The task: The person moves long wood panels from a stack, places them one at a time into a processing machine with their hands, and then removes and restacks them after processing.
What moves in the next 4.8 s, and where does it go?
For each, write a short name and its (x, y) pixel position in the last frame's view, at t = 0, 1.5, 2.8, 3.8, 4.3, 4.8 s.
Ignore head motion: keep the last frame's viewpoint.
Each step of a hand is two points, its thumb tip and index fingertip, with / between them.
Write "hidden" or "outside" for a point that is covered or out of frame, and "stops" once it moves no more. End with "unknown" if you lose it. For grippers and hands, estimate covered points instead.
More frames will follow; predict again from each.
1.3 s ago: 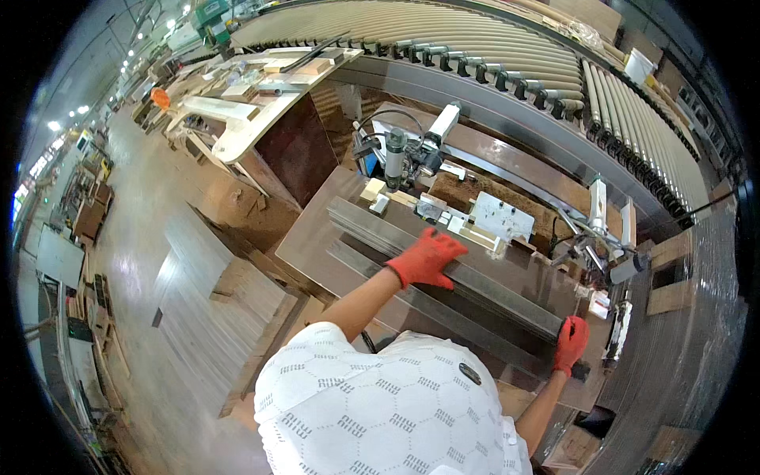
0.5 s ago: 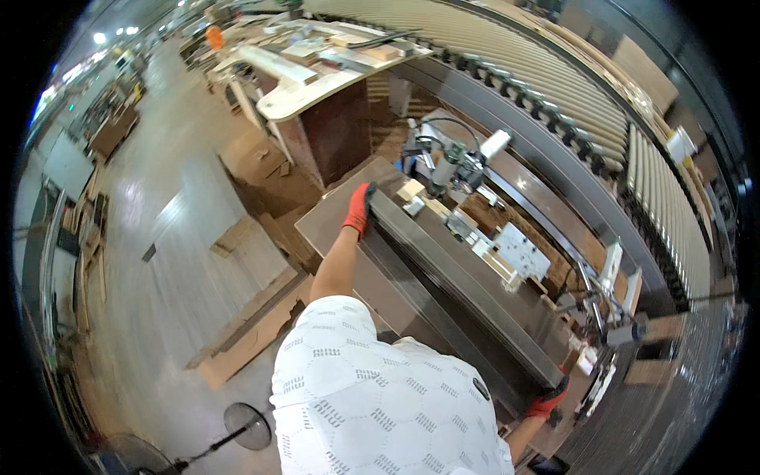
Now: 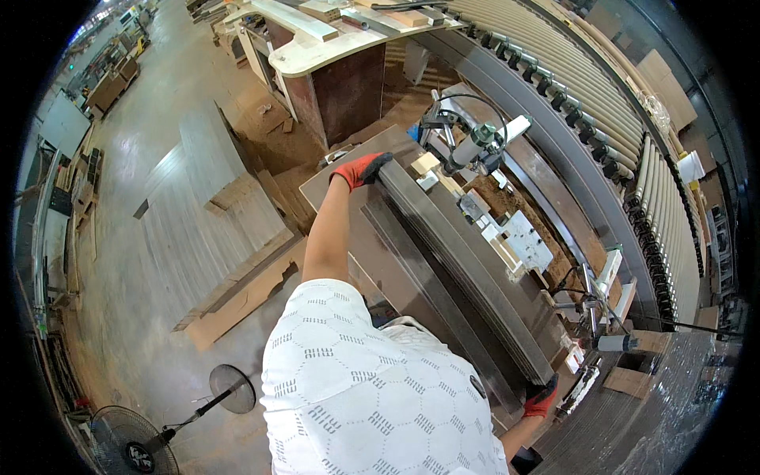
stack of long grey wood panels: (465, 264) (459, 285) (495, 323) stops
long grey wood panel: (437, 294) (437, 294) (511, 300) (506, 275) (510, 255) (514, 243)
left hand: (388, 168)/(397, 163) (394, 177)/(402, 178) (496, 290)/(514, 278) (500, 273)/(507, 258) (505, 260)/(512, 247) (512, 253)/(521, 238)
right hand: (547, 383)/(548, 372) (561, 399)/(551, 392) (473, 397)/(462, 395) (469, 398)/(458, 398) (470, 389)/(461, 390) (479, 389)/(470, 389)

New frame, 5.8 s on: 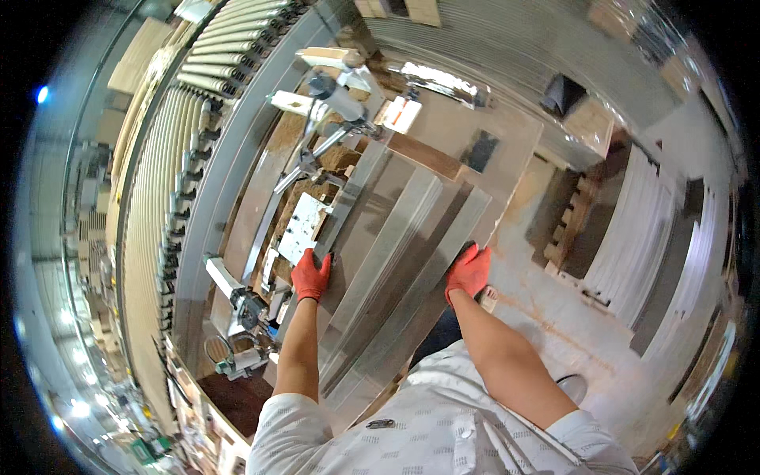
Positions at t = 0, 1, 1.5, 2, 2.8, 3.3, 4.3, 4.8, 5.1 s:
long grey wood panel: (327, 235) (335, 243) (336, 244) (338, 240) (364, 252) (368, 290) (375, 280) stops
left hand: (330, 256)/(313, 255) (337, 252)/(320, 256) (337, 256)/(319, 250) (336, 257)/(319, 250) (342, 307)/(322, 289) (361, 330)/(338, 311) (374, 310)/(349, 291) (418, 332)/(396, 308) (411, 330)/(393, 313)

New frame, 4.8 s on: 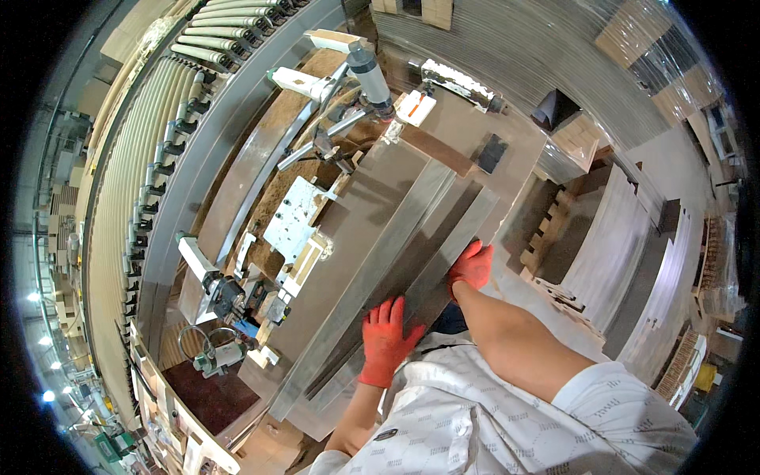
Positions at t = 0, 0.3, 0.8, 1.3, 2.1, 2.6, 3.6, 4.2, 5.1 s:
long grey wood panel: (411, 302) (407, 304) (330, 248) (322, 233) (324, 228) (323, 233) (323, 235) (324, 235) (330, 211)
left hand: (414, 326)/(394, 301) (405, 325)/(386, 307) (332, 286)/(313, 264) (317, 259)/(301, 245) (329, 242)/(310, 236) (327, 244)/(308, 237) (330, 241)/(310, 236) (331, 240)/(312, 235) (334, 232)/(315, 222)

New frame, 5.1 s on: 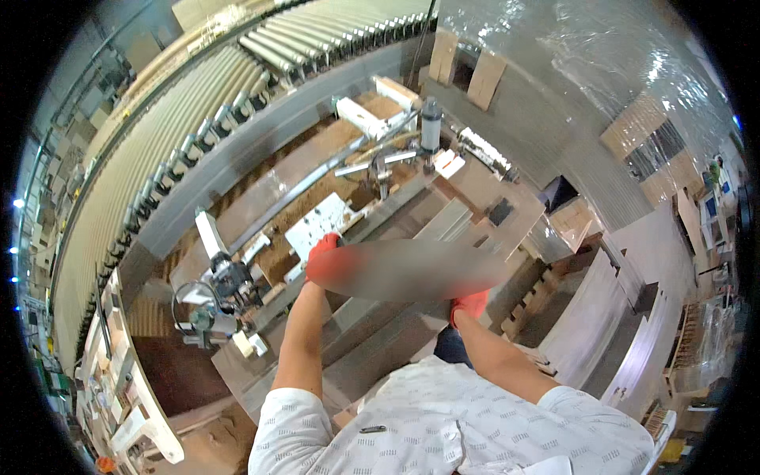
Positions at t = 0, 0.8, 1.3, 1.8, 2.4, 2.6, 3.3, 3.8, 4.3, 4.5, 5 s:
stack of long grey wood panels: (362, 309) (362, 309) (362, 309) (363, 297) (371, 294) (377, 291) stops
long grey wood panel: (350, 235) (341, 238) (363, 268) (358, 290) (364, 285) (374, 285) stops
long grey wood panel: (398, 330) (398, 330) (398, 330) (398, 330) (398, 330) (398, 330) (402, 333) (354, 271) (346, 245) stops
left hand: (353, 251)/(337, 239) (345, 254)/(334, 243) (368, 294)/(352, 274) (347, 341)/(330, 317) (346, 341)/(329, 318) (388, 346)/(369, 321) (401, 346)/(382, 328) (355, 295)/(338, 276) (346, 265)/(334, 248) (338, 265)/(318, 257) (346, 260)/(328, 253)
right hand: (478, 277)/(479, 284) (472, 280)/(469, 283) (477, 271)/(490, 268) (453, 189)/(444, 191) (476, 204)/(472, 201) (448, 285)/(450, 262) (424, 332)/(417, 305) (451, 266)/(464, 254) (444, 279)/(453, 265) stops

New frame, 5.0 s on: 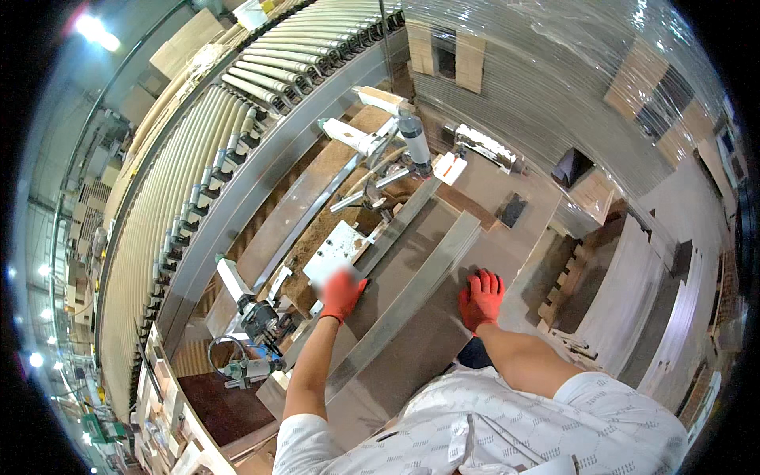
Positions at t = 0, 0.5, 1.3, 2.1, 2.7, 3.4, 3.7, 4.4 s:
long grey wood panel: (361, 266) (361, 272) (359, 276) (352, 285) (354, 279) (357, 266) stops
left hand: (367, 281)/(348, 278) (367, 285)/(349, 281) (369, 282)/(351, 281) (374, 275)/(355, 274) (374, 273)/(355, 274) (366, 277)/(348, 269) (359, 280)/(344, 272) (350, 286)/(342, 275)
right hand: (467, 290)/(472, 277) (466, 295)/(472, 281) (467, 296)/(472, 279) (474, 282)/(479, 269) (476, 281)/(478, 272) (460, 299)/(462, 289) (457, 296)/(457, 288) (463, 298)/(465, 291)

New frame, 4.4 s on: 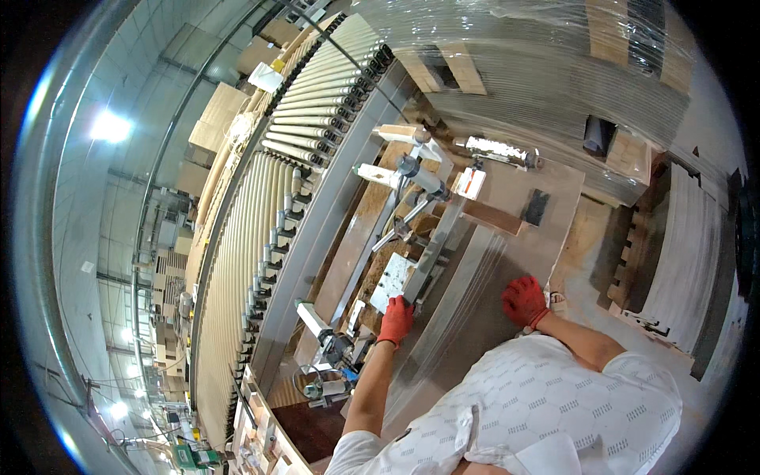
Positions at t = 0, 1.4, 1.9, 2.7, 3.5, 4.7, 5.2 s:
stack of long grey wood panels: (446, 312) (431, 346) (441, 337) (424, 362) (425, 363) (433, 352) (427, 359)
long grey wood panel: (410, 291) (429, 340) (436, 333) (420, 356) (421, 356) (427, 347) (422, 354)
left hand: (412, 308)/(403, 300) (433, 365)/(416, 351) (392, 375)/(371, 374) (364, 445)/(372, 428) (364, 438)/(365, 429) (378, 436)/(376, 423) (370, 440)/(376, 427)
right hand: (507, 302)/(506, 295) (493, 220)/(482, 222) (498, 191)/(485, 198) (503, 185)/(493, 202) (495, 193)/(485, 205) (515, 194)/(501, 207) (508, 203)/(502, 195)

